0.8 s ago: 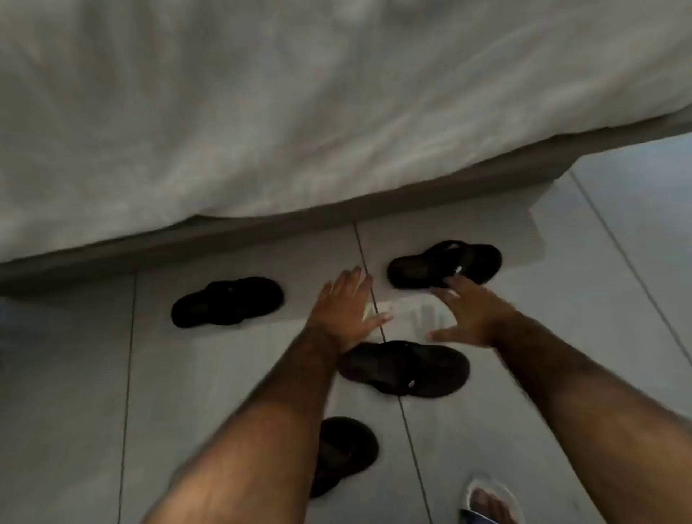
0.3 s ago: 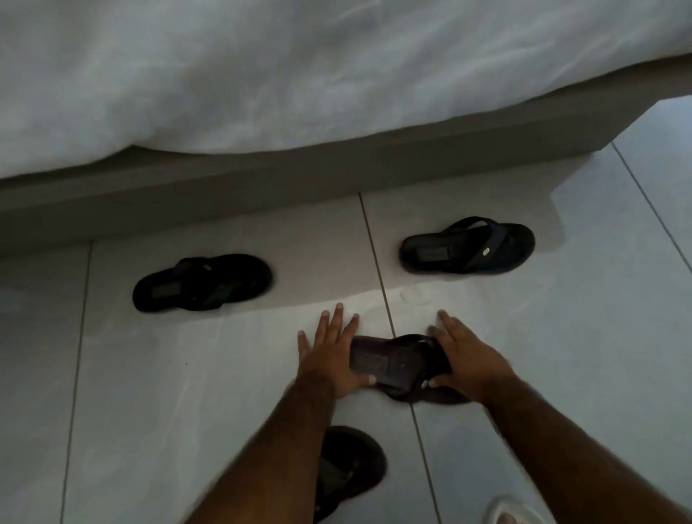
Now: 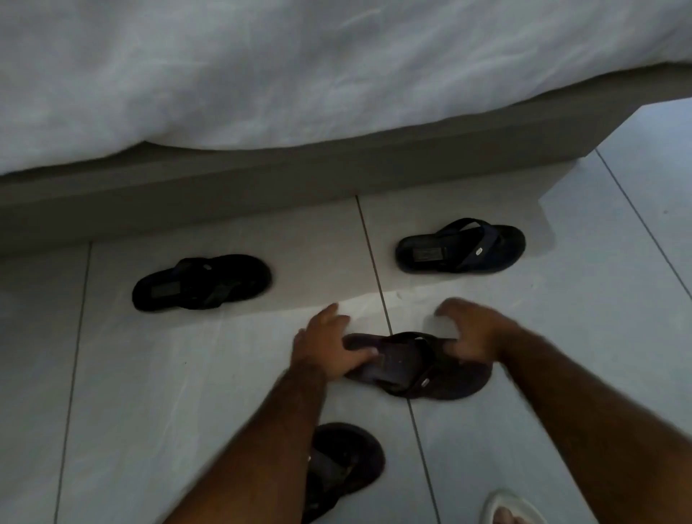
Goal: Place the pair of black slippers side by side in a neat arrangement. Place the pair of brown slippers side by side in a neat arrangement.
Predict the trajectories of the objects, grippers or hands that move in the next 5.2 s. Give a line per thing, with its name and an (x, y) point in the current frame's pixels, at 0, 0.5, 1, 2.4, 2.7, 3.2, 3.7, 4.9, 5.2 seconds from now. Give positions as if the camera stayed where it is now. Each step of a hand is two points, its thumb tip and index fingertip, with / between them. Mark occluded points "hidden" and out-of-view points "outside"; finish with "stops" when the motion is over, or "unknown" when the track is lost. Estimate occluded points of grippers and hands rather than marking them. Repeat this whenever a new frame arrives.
black slipper: (202, 283) (210, 279) (344, 225) (442, 272) (448, 273) (443, 240) (446, 248) (443, 258) (443, 258)
black slipper: (461, 248) (458, 246) (456, 255) (477, 234) (484, 243) (490, 227) (491, 234) (494, 245) (494, 245)
brown slipper: (321, 475) (321, 475) (321, 475) (321, 475) (321, 475) (321, 475) hidden (298, 472) (269, 465)
left hand: (374, 353)/(345, 313) (267, 299)/(211, 283) (381, 233)/(355, 235) (448, 257)/(415, 234) (474, 314)/(432, 262) (447, 284)/(434, 223) (447, 290)/(438, 230) (354, 440)/(295, 419) (332, 443)/(275, 425)
right hand: (441, 350)/(437, 311) (465, 299)/(484, 242) (453, 306)/(483, 264) (476, 261)/(480, 253) (505, 291)/(501, 255) (490, 257)/(497, 234) (495, 271)/(497, 245) (428, 402)/(392, 351) (423, 397)/(387, 346)

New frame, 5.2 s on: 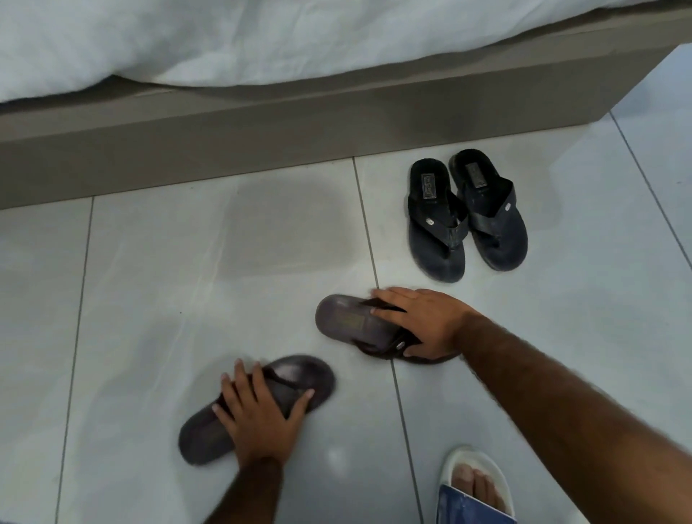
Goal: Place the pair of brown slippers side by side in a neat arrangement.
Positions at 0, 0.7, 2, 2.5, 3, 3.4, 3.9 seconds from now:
brown slipper: (389, 327) (367, 322) (311, 224) (311, 225) (312, 241) (315, 241) (319, 241)
brown slipper: (257, 409) (291, 247) (269, 237) (269, 232) (269, 251) stops
left hand: (312, 388)/(262, 372) (338, 260)/(315, 220) (267, 242)/(271, 205) (272, 235)/(275, 198) (270, 250)/(276, 216) (280, 243)/(280, 211) (452, 272)/(440, 211)
right hand: (404, 352)/(372, 304) (380, 344)/(350, 296) (322, 248)/(314, 218) (310, 229)/(326, 195) (316, 251)/(325, 222) (335, 266)/(327, 215) (487, 246)/(502, 210)

